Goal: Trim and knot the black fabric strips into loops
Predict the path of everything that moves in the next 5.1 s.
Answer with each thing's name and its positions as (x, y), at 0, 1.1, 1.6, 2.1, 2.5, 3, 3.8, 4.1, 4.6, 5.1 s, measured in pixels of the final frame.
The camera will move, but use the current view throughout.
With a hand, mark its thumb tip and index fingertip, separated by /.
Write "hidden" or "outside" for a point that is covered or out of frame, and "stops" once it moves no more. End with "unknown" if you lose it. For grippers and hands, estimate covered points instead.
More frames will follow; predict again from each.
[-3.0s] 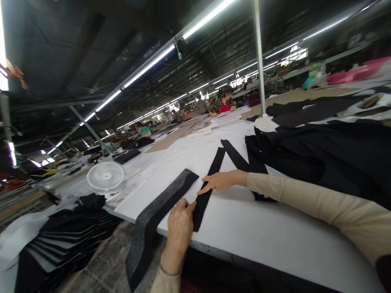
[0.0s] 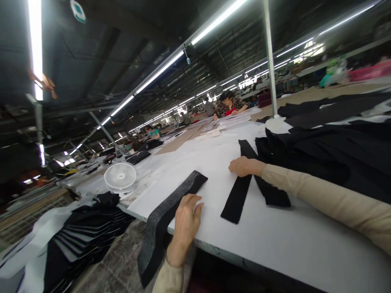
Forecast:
black fabric strip: (239, 191) (265, 197) stops
black fabric strip: hidden hidden hidden (166, 204) (175, 235) (181, 225) (190, 217) (187, 223) (192, 213) (207, 208)
right hand: (239, 173)/(233, 175) (201, 193)/(195, 190) (201, 192)/(195, 189) (225, 194)/(231, 193) (203, 184)/(208, 184) (223, 189)/(213, 181) (225, 178)/(223, 181) (225, 181)/(227, 184) (230, 177)/(223, 179) unknown

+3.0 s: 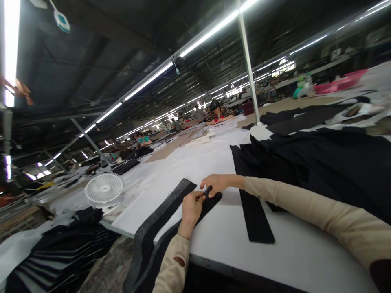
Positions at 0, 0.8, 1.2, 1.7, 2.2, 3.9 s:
black fabric strip: (170, 238) (179, 229) (177, 235) (182, 223) (197, 217) (202, 220)
left hand: (203, 196)/(205, 194) (204, 196)/(208, 193) (203, 197)/(211, 195) (207, 188)/(212, 187) (193, 206)/(202, 202) (194, 211)/(202, 209)
right hand: (211, 196)/(202, 188) (214, 185)/(212, 188) (214, 188)/(215, 190) (218, 183)/(212, 185) unknown

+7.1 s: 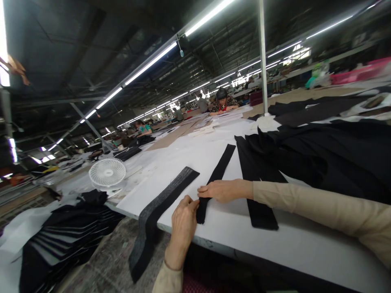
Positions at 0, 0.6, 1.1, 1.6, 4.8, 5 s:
black fabric strip: (216, 177) (214, 180) (214, 179) (213, 180) (251, 205) (251, 205)
black fabric strip: hidden hidden hidden hidden (131, 220) (161, 245)
left hand: (195, 204)/(201, 204) (190, 214)/(193, 214) (186, 217)/(187, 216) (185, 226)/(191, 223) (130, 215)/(131, 216) (186, 201)/(189, 203)

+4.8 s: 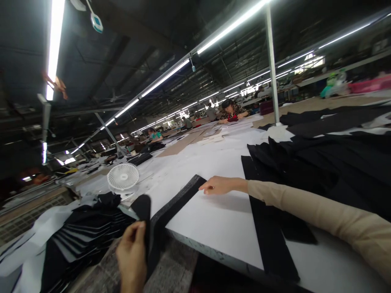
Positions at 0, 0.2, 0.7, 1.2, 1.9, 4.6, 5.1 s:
black fabric strip: (144, 224) (172, 252) (197, 223) (211, 216) (214, 213) (211, 217) (209, 222)
left hand: (144, 219)/(144, 220) (197, 209)/(200, 212) (189, 196)/(190, 195) (216, 193)/(218, 190) (216, 193)/(220, 191) (210, 197)/(216, 197) (203, 211)/(209, 209)
right hand: (206, 193)/(199, 191) (205, 179)/(205, 189) (220, 195)/(210, 185) (228, 181)/(222, 179) (226, 182)/(224, 184) (226, 186)/(213, 188) (228, 190)/(213, 192)

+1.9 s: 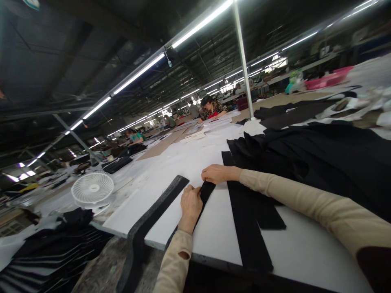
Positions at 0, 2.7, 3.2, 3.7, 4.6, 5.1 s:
black fabric strip: (197, 213) (194, 218) (192, 223) (190, 230) (195, 210) (196, 211)
left hand: (198, 192)/(202, 190) (192, 197)/(198, 197) (184, 213)/(191, 210) (180, 227)/(187, 222) (187, 203)/(192, 203) (182, 221)/(188, 217)
right hand: (207, 179)/(206, 182) (208, 184)/(195, 187) (210, 187)/(196, 192) (209, 190)/(193, 199) (203, 191)/(187, 194) (205, 193)/(189, 198)

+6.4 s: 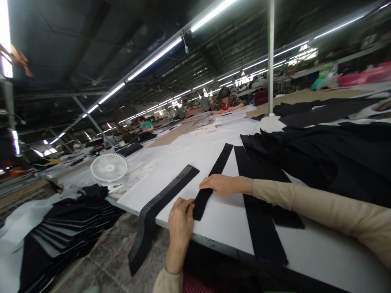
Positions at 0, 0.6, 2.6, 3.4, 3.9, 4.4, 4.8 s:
black fabric strip: (215, 173) (215, 177) (234, 183) (234, 183) (234, 183) (251, 178) (252, 189)
black fabric strip: hidden hidden (154, 209) (165, 186) (155, 195) (140, 207) (168, 234)
left hand: (191, 205)/(195, 200) (191, 206)/(195, 202) (182, 189)/(183, 187) (156, 179)/(156, 179) unknown
right hand: (215, 187)/(199, 192) (212, 194)/(195, 202) unknown

